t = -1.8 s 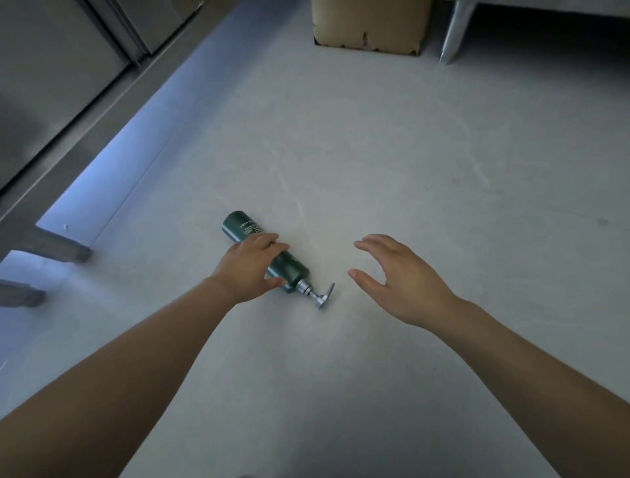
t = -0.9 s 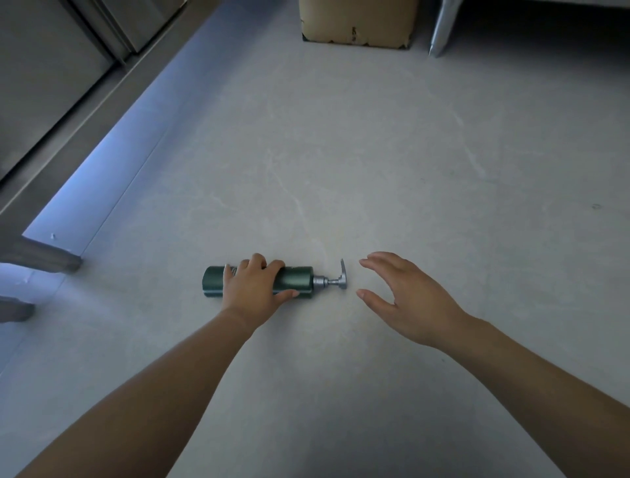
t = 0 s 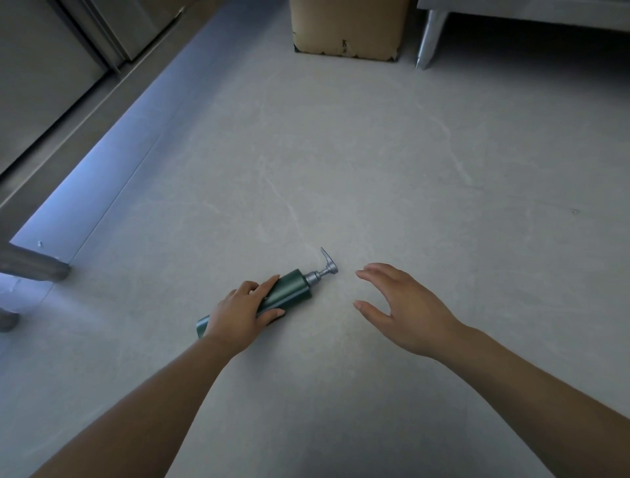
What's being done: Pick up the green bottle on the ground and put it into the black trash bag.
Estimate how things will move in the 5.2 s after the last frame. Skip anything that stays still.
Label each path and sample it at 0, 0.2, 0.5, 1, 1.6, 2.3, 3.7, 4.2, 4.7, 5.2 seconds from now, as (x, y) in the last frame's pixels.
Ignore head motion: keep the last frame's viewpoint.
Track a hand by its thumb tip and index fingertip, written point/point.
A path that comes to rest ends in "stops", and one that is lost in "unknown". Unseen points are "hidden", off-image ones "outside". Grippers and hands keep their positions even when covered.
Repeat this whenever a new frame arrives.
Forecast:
green pump bottle: (262, 301) (269, 296) (284, 279) (403, 220) outside outside outside hidden hidden hidden
left hand: (282, 305)/(274, 271) (291, 298)/(282, 263) (302, 277)/(290, 239) (421, 216)/(413, 173) outside outside outside unknown
right hand: (356, 299)/(355, 268) (354, 299)/(354, 267) (367, 285)/(369, 252) (519, 255)/(526, 218) outside outside outside unknown

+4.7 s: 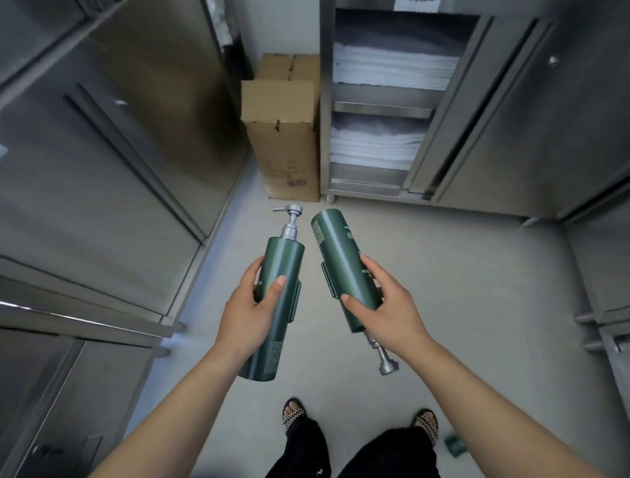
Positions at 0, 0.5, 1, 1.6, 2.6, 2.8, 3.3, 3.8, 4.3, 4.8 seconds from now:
green pump bottle: (274, 301) (207, 301) (65, 431) outside outside outside outside outside outside outside
green pump bottle: (348, 276) (271, 251) (99, 332) outside outside outside outside outside outside outside
left hand: (281, 276)/(267, 253) (205, 271)/(187, 252) (26, 411)/outside outside outside outside outside outside outside outside
right hand: (343, 297)/(359, 251) (270, 270)/(272, 224) (107, 354)/(79, 308) outside outside outside outside outside outside outside

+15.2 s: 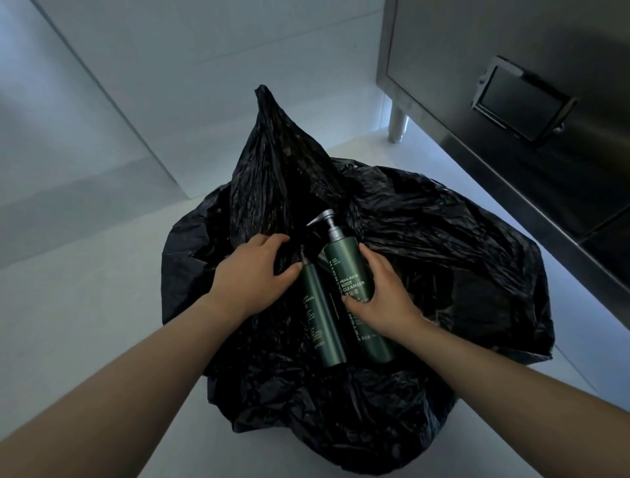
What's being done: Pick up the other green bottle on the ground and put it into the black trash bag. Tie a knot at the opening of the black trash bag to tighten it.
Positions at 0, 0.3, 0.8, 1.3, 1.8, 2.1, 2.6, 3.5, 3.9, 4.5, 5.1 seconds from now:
green pump bottle: (356, 294) (353, 293) (337, 291) stops
black trash bag: (345, 301) (345, 301) (345, 301) (345, 301) (310, 275) (308, 286) (315, 281) (329, 279) (322, 282) (317, 289) (314, 254)
left hand: (303, 260)/(288, 229) (297, 261)/(281, 228) (356, 264)/(343, 227) (503, 361)/(492, 320) (428, 275)/(438, 267) (379, 271)/(387, 261) (401, 284)/(406, 273) (398, 181)/(355, 144) (409, 204)/(401, 188) (351, 215)/(357, 196) (283, 141)/(274, 129)
right hand: (340, 296)/(360, 241) (339, 290)/(353, 244) (420, 259)/(428, 216) (579, 337)/(601, 306) (542, 299)/(556, 270) (455, 236)/(459, 204) (468, 253)/(471, 259) (453, 196)/(454, 187) (459, 219)/(456, 195) (360, 244)/(359, 193) (363, 187)/(373, 171)

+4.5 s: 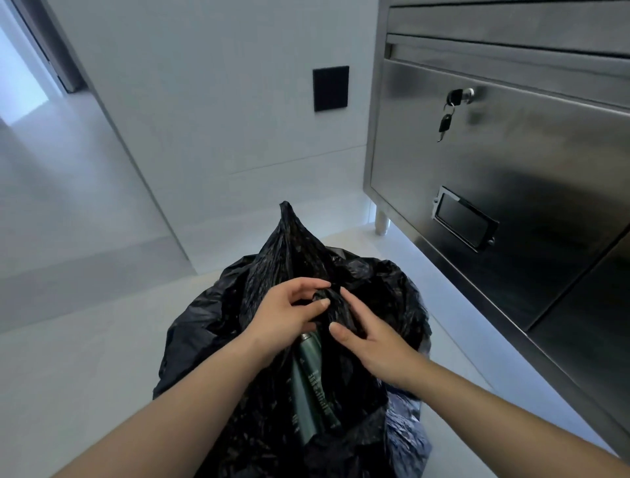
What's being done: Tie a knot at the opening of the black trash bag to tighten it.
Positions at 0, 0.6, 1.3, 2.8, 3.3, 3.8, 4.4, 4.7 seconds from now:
black trash bag: (300, 365) (293, 319) (284, 292) (405, 325) (365, 322) (355, 318) (363, 361) (360, 378)
left hand: (328, 300)/(333, 286) (281, 238)/(276, 229) (317, 233)/(314, 220) (393, 141)/(393, 141) (416, 213)/(413, 200) (372, 213)/(368, 207) (373, 237)/(372, 234) (357, 258)/(354, 253)
right hand: (331, 324)/(336, 283) (339, 279)/(350, 265) (380, 266)/(382, 263) (443, 149)/(425, 138) (417, 212)/(398, 198) (388, 240)/(382, 215) (389, 248)/(383, 221) (389, 264)/(381, 246)

